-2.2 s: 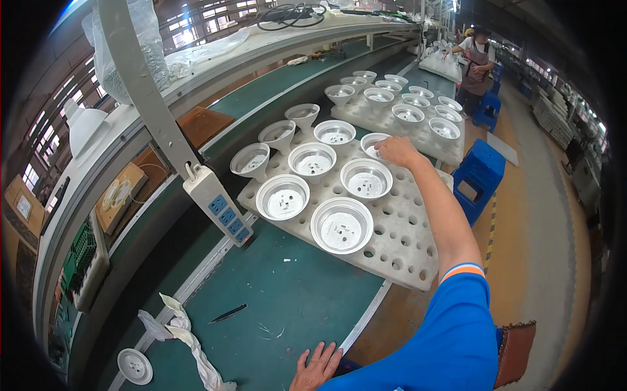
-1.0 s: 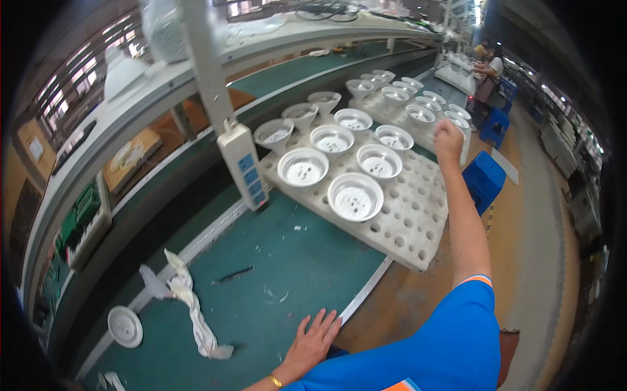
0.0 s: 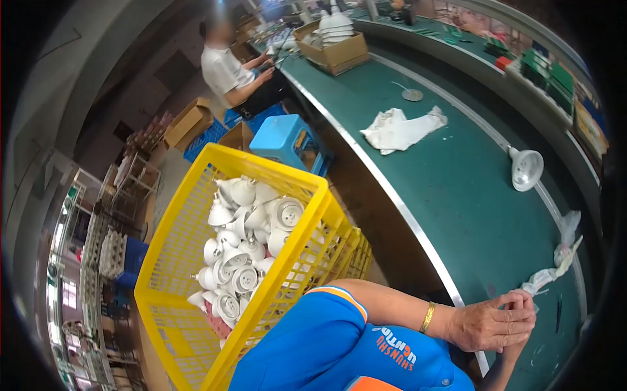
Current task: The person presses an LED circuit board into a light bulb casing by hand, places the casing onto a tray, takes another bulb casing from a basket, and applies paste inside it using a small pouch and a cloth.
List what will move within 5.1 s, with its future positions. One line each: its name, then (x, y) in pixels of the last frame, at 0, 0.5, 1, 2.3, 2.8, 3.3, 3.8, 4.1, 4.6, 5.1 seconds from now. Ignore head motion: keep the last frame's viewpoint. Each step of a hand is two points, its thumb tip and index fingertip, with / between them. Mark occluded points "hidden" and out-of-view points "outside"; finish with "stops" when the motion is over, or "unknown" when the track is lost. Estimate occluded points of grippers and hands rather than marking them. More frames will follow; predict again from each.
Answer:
white bulb casing with LED board: (238, 191) (238, 191) (234, 191) (461, 141) (549, 275) (539, 258) (541, 262) (538, 264) (535, 261) (531, 251)
left hand: (501, 343)/(522, 332) (510, 245)/(514, 228) (258, 196)/(253, 203) (420, 172)/(436, 170) (514, 289)/(529, 273) (515, 282)/(517, 250) (518, 281)/(522, 247) (517, 277)/(520, 246) (519, 261)/(520, 244) (516, 250)/(514, 236)
right hand: (518, 298)/(511, 296) (477, 277)/(477, 274) (525, 274)/(523, 285) (533, 285)/(528, 294) (551, 284)/(551, 268) (545, 259)/(545, 248) (541, 269)/(546, 260) (537, 267)/(542, 259) (535, 266)/(541, 262) (534, 257)/(537, 251)

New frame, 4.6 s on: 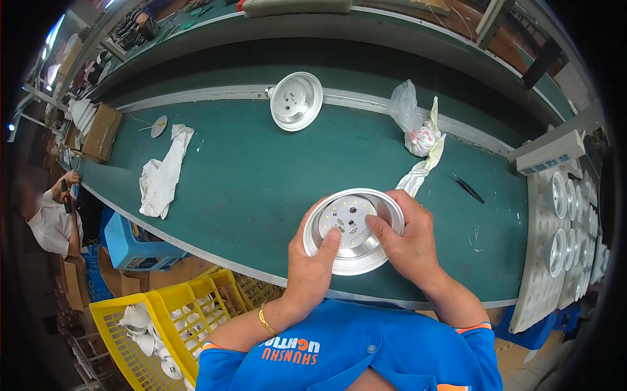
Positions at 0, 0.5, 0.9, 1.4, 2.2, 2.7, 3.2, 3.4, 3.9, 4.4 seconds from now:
white bulb casing with LED board: (354, 231) (332, 231) (295, 221) (298, 215) (308, 218) (311, 220) (314, 221) (318, 218) (304, 205) (300, 206)
long twisted paste pouch: (418, 174) (418, 174) (418, 174) (405, 193) (419, 193) (462, 187) (473, 165) (480, 156) (430, 160) (430, 160)
round paste pouch with red print: (421, 140) (421, 140) (421, 140) (421, 140) (421, 140) (421, 140) (421, 140) (421, 140) (423, 144) (409, 159)
left hand: (339, 232)/(331, 205) (318, 231)/(312, 207) (285, 226)/(279, 200) (291, 220)/(285, 198) (303, 222)/(295, 199) (306, 224)/(298, 202) (308, 225)/(299, 203) (310, 220)/(302, 199) (293, 212)/(288, 188) (286, 215)/(298, 189)
right hand: (368, 219)/(376, 204) (352, 221)/(357, 202) (459, 178)/(450, 172) (436, 159)/(434, 156) (446, 172)/(444, 175) (485, 169)/(482, 174) (476, 132)/(478, 136) (474, 122)/(475, 119) (433, 121)/(432, 121) (438, 106)/(433, 118)

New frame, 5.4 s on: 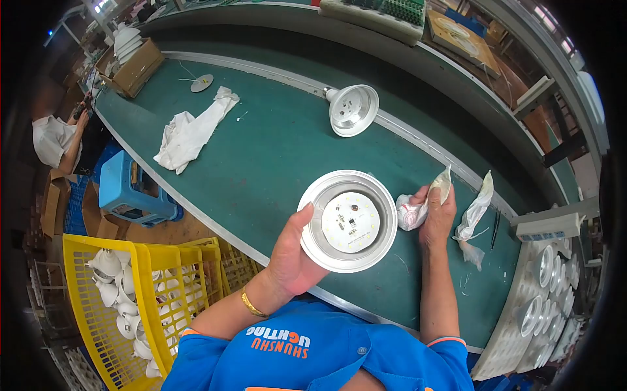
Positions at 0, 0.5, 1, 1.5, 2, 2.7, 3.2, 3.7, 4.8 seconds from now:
white bulb casing with LED board: (348, 221) (351, 229) (369, 255) (373, 258) (375, 261) (374, 255) (378, 254) (372, 255) (378, 249)
round paste pouch with red print: (415, 209) (442, 219) (420, 247) (409, 245) (408, 243) (412, 239) (417, 240) (411, 238) (418, 235)
left hand: (314, 204)/(346, 196) (298, 188)/(357, 194) (341, 207)/(383, 230) (354, 212)/(389, 236) (356, 213)/(392, 239) (353, 210)/(390, 235) (369, 271)/(383, 233) (376, 266)/(379, 226) (378, 256)/(377, 221)
right hand: (434, 184)/(430, 180) (425, 225)/(436, 202) (393, 256)/(404, 241) (394, 251)/(403, 243) (393, 249)/(406, 243) (394, 242)/(402, 235) (401, 241)/(410, 235) (398, 242)/(405, 236) (401, 233)/(411, 231)

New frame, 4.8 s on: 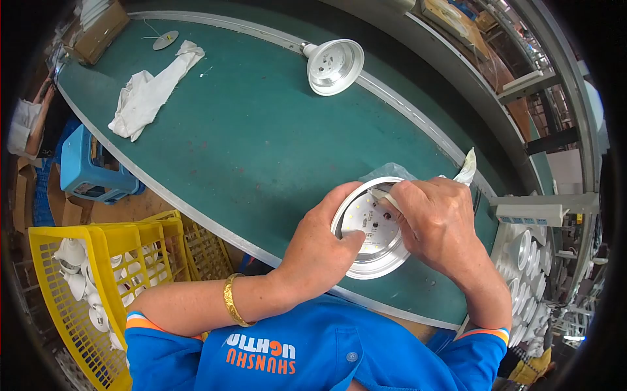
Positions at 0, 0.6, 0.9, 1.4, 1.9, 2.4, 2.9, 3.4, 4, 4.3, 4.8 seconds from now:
white bulb casing with LED board: (373, 228) (375, 226) (362, 214) (303, 183) (230, 153) stops
round paste pouch with red print: (413, 210) (418, 213) (430, 217) (376, 139) (339, 104) (308, 87) (293, 92) (291, 94) (288, 94) (289, 95) (295, 96)
white cloth rag: (149, 94) (149, 94) (149, 94) (149, 94) (150, 90) (157, 87) (164, 92) (162, 93) (162, 92) (157, 94) (151, 98)
left hand: (366, 233)/(362, 192) (362, 229)/(359, 188) (345, 220)/(341, 179) (312, 202)/(293, 148) (163, 69)/(159, 63) (200, 46)/(196, 49) (238, 60)/(237, 62) (230, 65)/(242, 65) (243, 68)/(252, 59) (246, 69)/(252, 58) (251, 75)/(252, 67)
right hand: (393, 207)/(407, 206) (400, 205)/(410, 202) (407, 197)/(415, 194) (349, 104)/(358, 114) (306, 76)/(315, 83) (274, 58)/(279, 66) (263, 61)/(267, 67) (264, 66)/(266, 71) (264, 64)/(267, 69) (267, 65)/(267, 68) (265, 71)/(267, 72)

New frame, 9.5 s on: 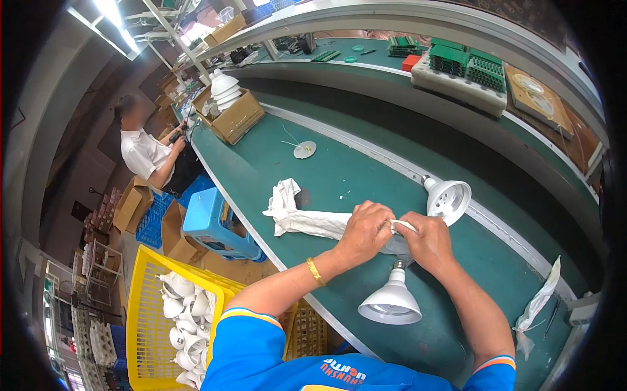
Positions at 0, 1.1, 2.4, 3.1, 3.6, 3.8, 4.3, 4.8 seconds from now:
round paste pouch with red print: (411, 245) (409, 244) (432, 251) (440, 259) (447, 269) (456, 277) (466, 302) (469, 306)
white cloth rag: (307, 221) (309, 220) (310, 223) (307, 223) (309, 223) (309, 227) (322, 232) (322, 228)
left hand: (387, 224)/(388, 220) (386, 226)/(386, 220) (373, 218)/(374, 218) (368, 220)/(367, 219) (371, 223)/(371, 218) (374, 229)/(374, 220) (336, 229)/(334, 212) (335, 227)/(333, 224)
right hand: (398, 227)/(401, 225) (398, 228)/(402, 228) (420, 216)/(420, 229) (434, 227)/(436, 236) (441, 242)/(446, 250) (451, 249)/(456, 259) (464, 273)/(469, 279) (467, 278)/(472, 285)

